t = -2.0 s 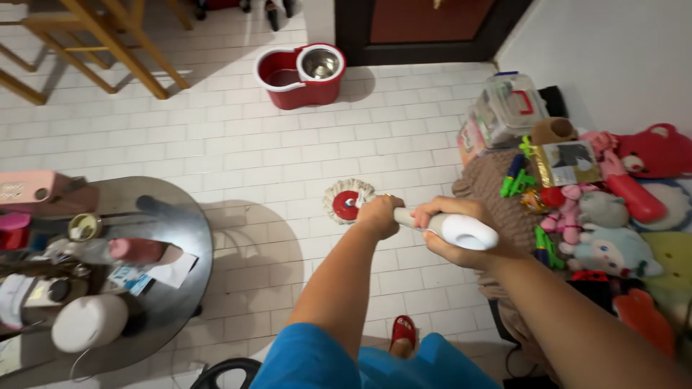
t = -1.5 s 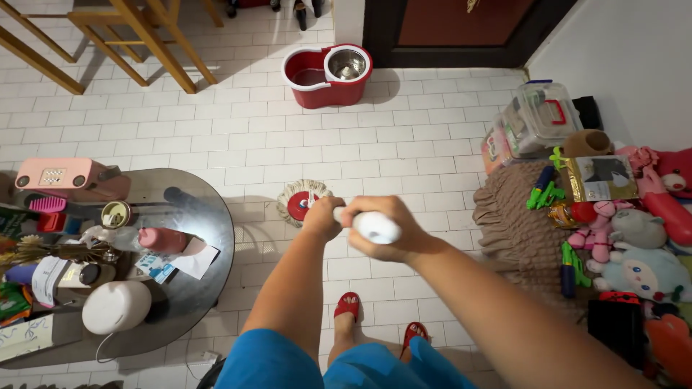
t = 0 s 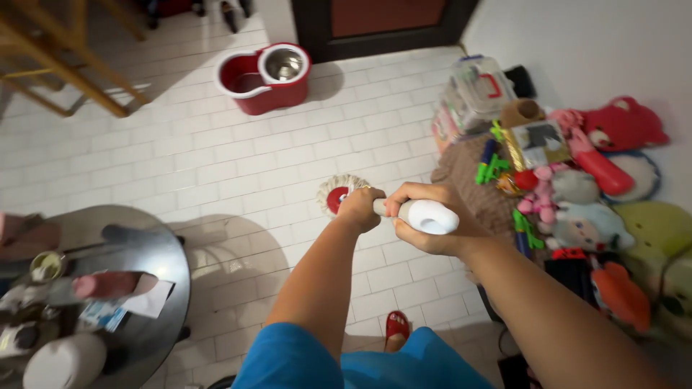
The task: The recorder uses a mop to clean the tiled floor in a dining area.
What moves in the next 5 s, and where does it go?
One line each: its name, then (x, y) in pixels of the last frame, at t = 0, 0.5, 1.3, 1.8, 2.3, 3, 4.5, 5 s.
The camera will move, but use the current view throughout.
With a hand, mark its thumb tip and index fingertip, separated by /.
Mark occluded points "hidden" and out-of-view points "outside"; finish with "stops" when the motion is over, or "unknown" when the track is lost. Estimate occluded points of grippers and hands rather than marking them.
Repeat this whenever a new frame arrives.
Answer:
spin mop with red head and white handle: (379, 206) (295, 225) (460, 211) (421, 209) (264, 190) (337, 172) (271, 264) (362, 264)
left hand: (377, 216)/(385, 205) (298, 229)/(305, 220) (446, 217)/(457, 208) (412, 215)/(422, 207) (272, 198)/(279, 190) (335, 181)/(346, 176) (283, 261)/(284, 256) (354, 258)/(365, 252)
right hand: (399, 222)/(396, 216) (308, 242)/(304, 237) (491, 242)/(487, 229) (441, 236)/(440, 223) (267, 207)/(258, 198) (354, 186)/(349, 173) (283, 305)/(273, 296) (396, 312)/(389, 298)

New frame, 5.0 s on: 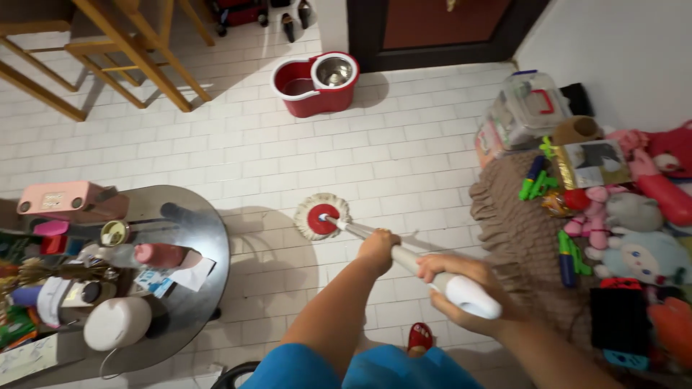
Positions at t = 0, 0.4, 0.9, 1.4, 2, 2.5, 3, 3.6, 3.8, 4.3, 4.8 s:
spin mop with red head and white handle: (399, 254) (497, 277) (454, 298) (322, 293) (455, 266) (459, 241) (347, 219) (339, 167) (379, 152) (418, 158) (404, 172)
left hand: (387, 252)/(399, 248) (479, 274)/(488, 269) (439, 294)/(445, 290) (323, 287)/(328, 279) (439, 258)/(449, 251) (450, 243)/(457, 226) (349, 217)/(351, 210) (341, 177)/(341, 167) (379, 166)/(380, 154) (406, 179)/(403, 167) (399, 184)/(390, 169)
right hand: (436, 295)/(430, 280) (547, 335)/(546, 315) (509, 360)/(504, 347) (344, 343)/(337, 331) (505, 310)/(498, 298) (485, 278)/(476, 260) (356, 242)/(346, 233) (348, 164)/(344, 157) (395, 142)/(390, 133) (429, 162)/(423, 152) (418, 181)/(412, 171)

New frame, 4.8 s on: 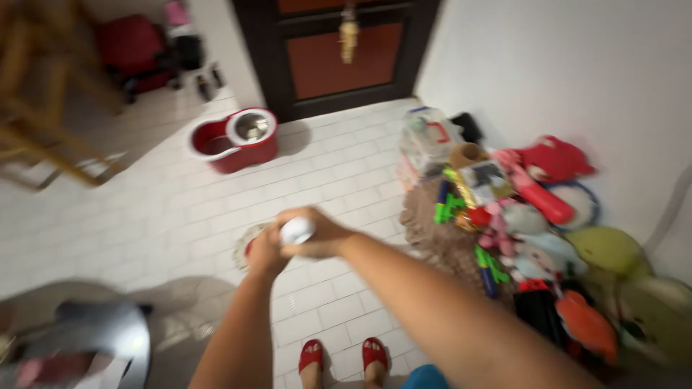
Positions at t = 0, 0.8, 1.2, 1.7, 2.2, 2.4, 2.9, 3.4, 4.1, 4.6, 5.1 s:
spin mop with red head and white handle: (288, 234) (259, 242) (203, 236) (208, 233) (183, 228) (186, 230) (174, 224) (247, 192) (312, 161) (243, 216) (183, 246)
left hand: (295, 242)/(285, 228) (278, 249)/(273, 239) (253, 235)/(251, 233) (269, 221)/(265, 221) (238, 241)/(234, 235) (245, 235)/(239, 233) (219, 232)/(215, 231) (295, 200)/(290, 198) (348, 197)/(350, 185) (297, 240)/(296, 229) (238, 258)/(235, 249)
right hand: (286, 249)/(278, 240) (262, 255)/(256, 250) (236, 252)/(226, 244) (259, 229)/(251, 224) (215, 253)/(204, 245) (222, 247)/(210, 239) (196, 251)/(186, 243) (261, 207)/(252, 194) (333, 186)/(324, 169) (292, 234)/(283, 221) (224, 252)/(211, 250)

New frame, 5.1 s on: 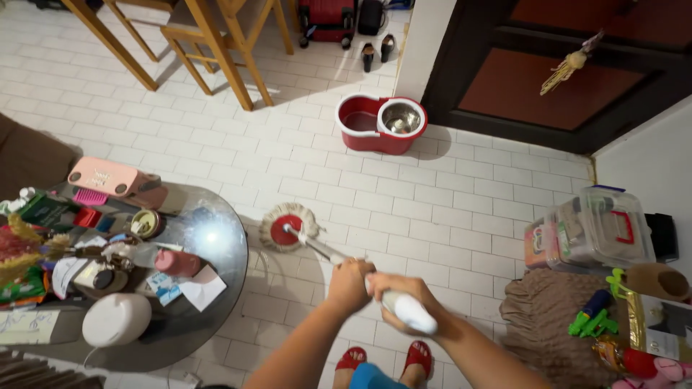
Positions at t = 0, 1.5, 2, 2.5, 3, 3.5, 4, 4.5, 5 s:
spin mop with red head and white handle: (338, 260) (451, 272) (337, 290) (430, 274) (524, 264) (438, 237) (374, 252) (462, 264) (519, 280)
left hand: (374, 292)/(374, 279) (437, 285)/(429, 276) (335, 290)/(337, 279) (413, 272)/(421, 264) (510, 269)/(514, 258) (424, 240)/(423, 234) (368, 261)/(370, 246) (450, 266)/(449, 256) (502, 280)/(501, 266)
right hand: (389, 308)/(380, 301) (474, 298)/(466, 291) (364, 328)/(361, 325) (477, 309)/(472, 302) (570, 301)/(562, 288) (458, 255)/(453, 244) (400, 288)/(394, 279) (514, 302)/(503, 289) (556, 314)/(552, 302)

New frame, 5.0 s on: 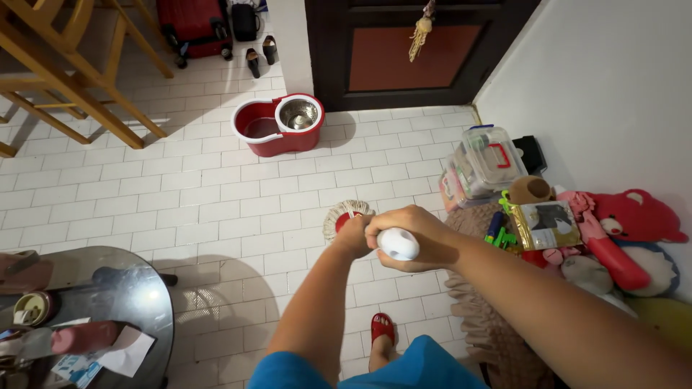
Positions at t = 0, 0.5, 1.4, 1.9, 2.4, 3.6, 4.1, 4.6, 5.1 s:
spin mop with red head and white handle: (377, 234) (283, 280) (297, 312) (412, 292) (344, 296) (374, 275) (411, 281) (300, 285) (222, 266)
left hand: (382, 238)/(381, 226) (302, 282)/(301, 267) (310, 308)/(313, 299) (415, 293)/(416, 281) (351, 296)/(357, 281) (374, 272)/(376, 263) (409, 284)/(415, 270) (315, 289)/(314, 271) (243, 264)/(241, 246)
right hand: (382, 255)/(375, 246) (283, 316)/(270, 309) (297, 367)/(287, 360) (430, 344)/(426, 331) (346, 357)/(339, 342) (400, 310)/(394, 302) (432, 325)/(427, 314) (305, 325)/(294, 316) (213, 294)/(202, 289)

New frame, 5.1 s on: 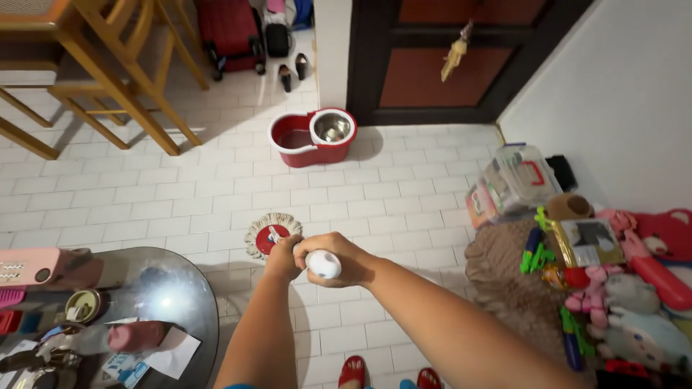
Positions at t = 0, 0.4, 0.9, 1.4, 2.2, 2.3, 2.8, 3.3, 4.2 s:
spin mop with red head and white handle: (301, 252) (313, 244) (381, 266) (386, 277) (341, 312) (333, 320) (367, 363) (475, 352) (384, 357)
left hand: (306, 256)/(304, 239) (323, 249)/(318, 235) (386, 262)/(383, 251) (390, 277)/(386, 263) (361, 296)/(352, 284) (355, 303)/(348, 293) (383, 339)/(377, 320) (478, 328)/(475, 316) (388, 337)/(388, 321)
right hand: (312, 271)/(304, 266) (332, 267)/(321, 262) (396, 285)/(391, 282) (411, 308)/(406, 304) (339, 342)/(336, 338) (334, 356)/(330, 352) outside outside outside

